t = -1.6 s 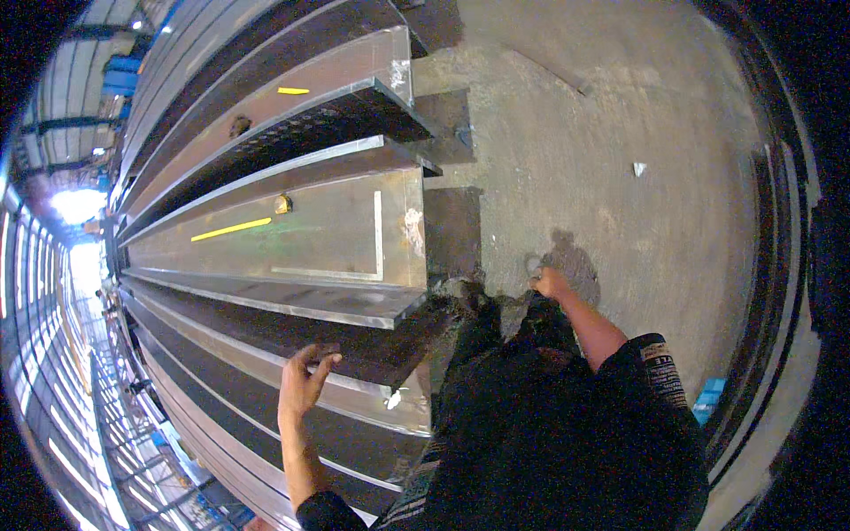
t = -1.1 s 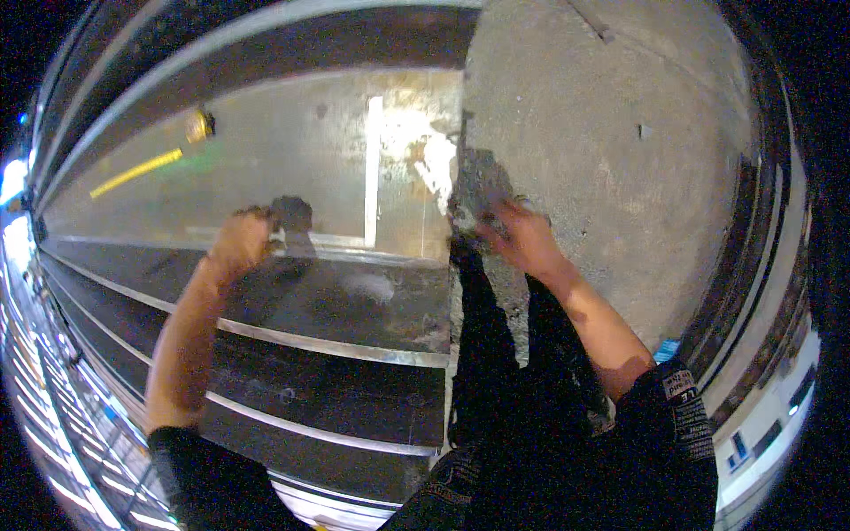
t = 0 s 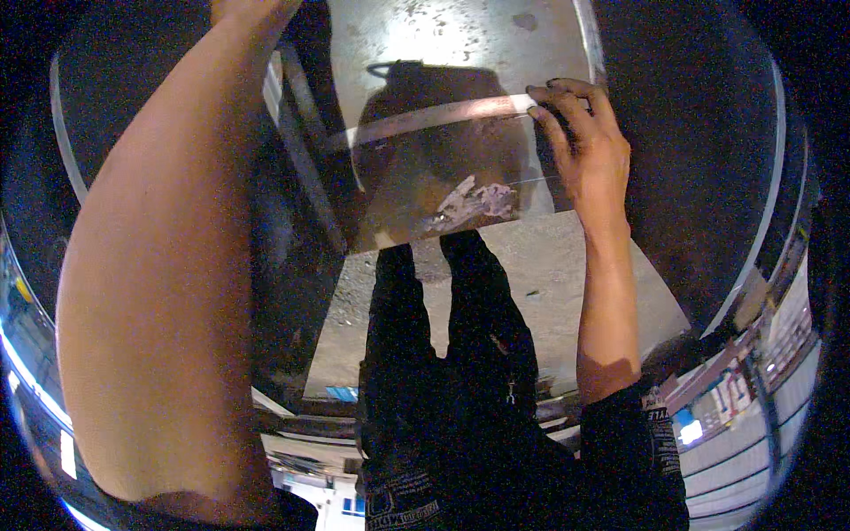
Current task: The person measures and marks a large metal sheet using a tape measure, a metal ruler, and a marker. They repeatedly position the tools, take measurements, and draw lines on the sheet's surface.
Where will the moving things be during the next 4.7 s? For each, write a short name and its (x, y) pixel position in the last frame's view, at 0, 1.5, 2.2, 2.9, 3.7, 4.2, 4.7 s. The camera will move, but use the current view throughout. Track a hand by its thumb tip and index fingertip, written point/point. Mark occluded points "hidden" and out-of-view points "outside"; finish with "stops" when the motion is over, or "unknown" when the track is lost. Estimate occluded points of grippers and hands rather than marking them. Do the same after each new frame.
L-shaped steel square ruler: (425, 118) (452, 121) (431, 121) (421, 123) (394, 126) (381, 120) (391, 115)
left hand: outside (319, 108)/(310, 88) (348, 163)/(348, 134) (328, 178)/(330, 144) (292, 172)/(291, 151) (292, 169)/(293, 147) (311, 170)/(309, 140)
right hand: (540, 111)/(541, 92) (552, 129)/(543, 102) (570, 114)/(566, 92) (547, 121)/(541, 100) (514, 123)/(506, 103) (512, 125)/(503, 97) (532, 108)/(520, 85)

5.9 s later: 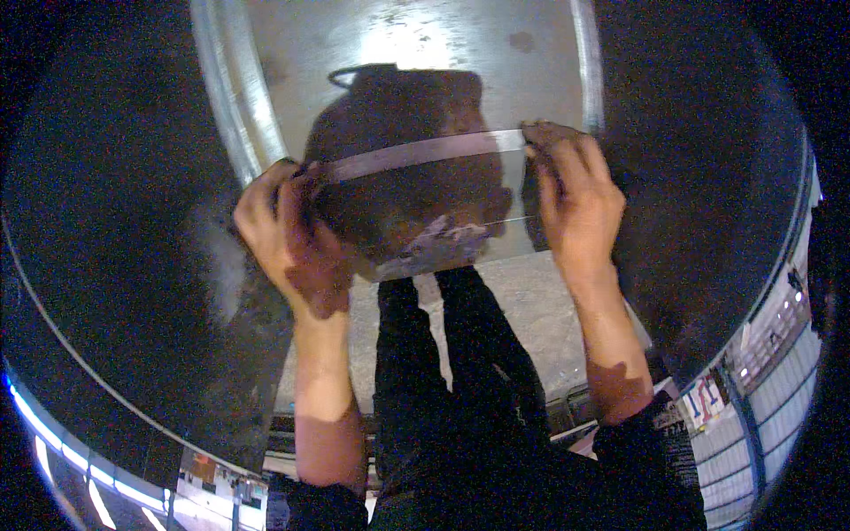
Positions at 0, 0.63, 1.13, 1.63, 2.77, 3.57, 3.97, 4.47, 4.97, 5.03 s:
L-shaped steel square ruler: (409, 154) (431, 154) (452, 157) (440, 155) (451, 154) (470, 150) (477, 152) (478, 150) stops
left hand: (306, 207)/(311, 170) (310, 205)/(306, 168) (325, 202)/(334, 167) (346, 200)/(350, 161) (351, 159)/(358, 139) (395, 149)/(438, 139) (406, 150)/(474, 142) (417, 148)/(482, 150) (417, 149)/(488, 156) (414, 147)/(488, 156)
right hand: (544, 158)/(537, 132) (550, 165)/(548, 140) (564, 177)/(561, 152) (556, 166)/(549, 143) (544, 162)/(534, 139) (539, 160)/(532, 138) (514, 230)/(507, 197) (378, 236)/(361, 215) (358, 233)/(343, 219) (362, 232)/(350, 218)

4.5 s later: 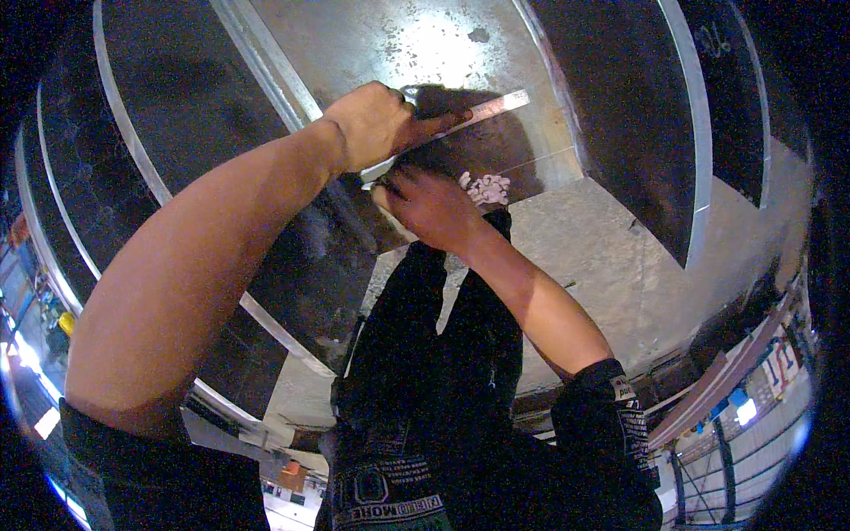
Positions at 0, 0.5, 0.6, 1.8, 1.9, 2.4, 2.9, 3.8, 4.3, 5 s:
white chalk marker: (368, 187) (360, 182) (364, 179) hidden hidden (517, 230) (521, 126) (458, 192) (421, 231) (544, 254)
left hand: (407, 131)/(462, 118) (407, 132)/(468, 122) (405, 131)/(467, 122) (404, 127)/(463, 114) (407, 126)/(465, 114) (400, 128)/(448, 113) (388, 140)/(452, 118) (392, 140)/(458, 118) (391, 145)/(450, 122) (418, 143)/(421, 120)
right hand: (396, 210)/(378, 195) (378, 210)/(364, 201) (381, 209)/(369, 199) (541, 117)/(537, 107) (558, 128)/(554, 116) (533, 239)/(534, 224) (515, 138)/(531, 140) (482, 128)/(498, 133) (424, 222)/(430, 219) (548, 249)/(555, 251)

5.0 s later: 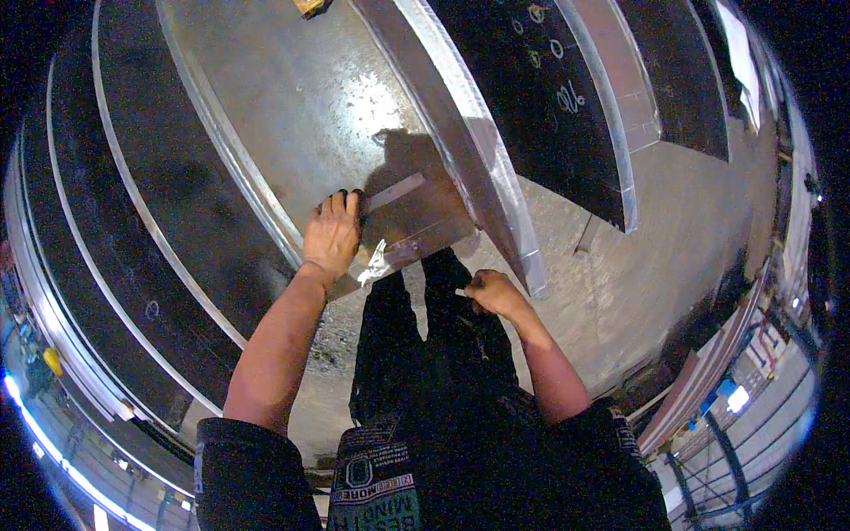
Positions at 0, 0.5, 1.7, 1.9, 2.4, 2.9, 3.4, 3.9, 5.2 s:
L-shaped steel square ruler: (379, 200) (298, 141) (307, 130) stops
yellow tape measure: (312, 5) (312, 5) (312, 5) (312, 5) (312, 5) (312, 5) (312, 5) (312, 5) (251, 193)
left hand: (349, 216)/(350, 199) (317, 169)/(297, 168) (373, 369)/(373, 364) (364, 375)/(363, 371) (368, 370)/(372, 368) (387, 356)/(390, 354) (416, 343)/(414, 339) (394, 327)/(393, 318) (238, 194)/(248, 161)
right hand: (464, 288)/(472, 289) (496, 278)/(503, 279) (518, 292)/(512, 283) (517, 288)/(511, 278) (533, 300)/(530, 290) (587, 234)/(583, 236) (638, 134)/(631, 133) (640, 225)/(630, 217) (571, 286)/(570, 285)

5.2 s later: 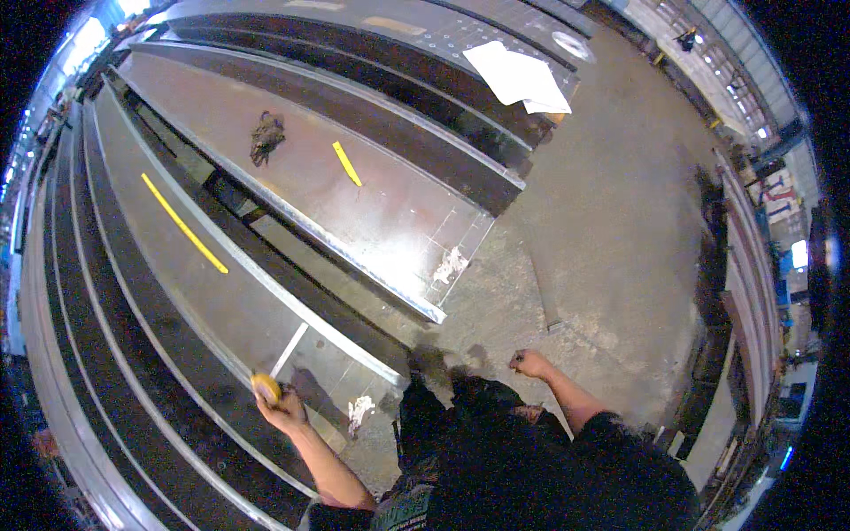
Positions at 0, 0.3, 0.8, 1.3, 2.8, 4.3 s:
yellow tape measure: (266, 389) (363, 468) (422, 469) (402, 451) (365, 410) (374, 429)
left hand: (262, 393)/(262, 378) (342, 465)/(341, 451) (431, 464)/(403, 449) (409, 455)/(393, 454) (337, 471)/(332, 466) (337, 466)/(334, 464)
right hand: (513, 368)/(517, 367) (488, 366)/(492, 361) (426, 465)/(426, 459) (424, 422)/(423, 416) (451, 409)/(456, 406) (414, 355)/(412, 345)

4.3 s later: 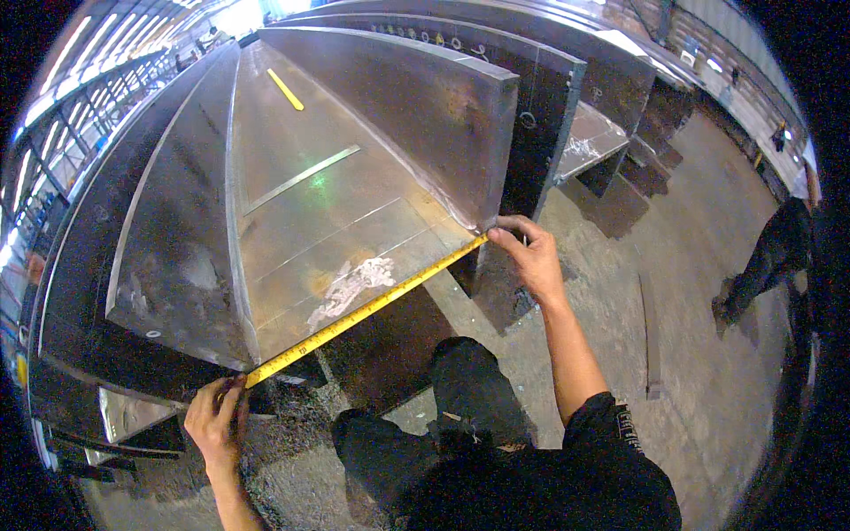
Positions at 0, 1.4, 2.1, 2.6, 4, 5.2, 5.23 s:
yellow tape measure: (352, 319) (340, 317) (352, 318) (364, 313) (373, 304) (332, 318) (333, 317)
left hand: (241, 395)/(236, 381) (251, 386)/(238, 375) (254, 392)/(250, 371) (272, 389)/(270, 355) (264, 380)/(268, 353) (244, 390)/(242, 372) (244, 391)/(242, 373)
right hand: (495, 234)/(495, 227) (526, 210)/(527, 204) (527, 212)/(527, 205) (510, 223)/(512, 217) (505, 226)/(509, 224) (541, 218)/(528, 198) (542, 217)/(529, 199)

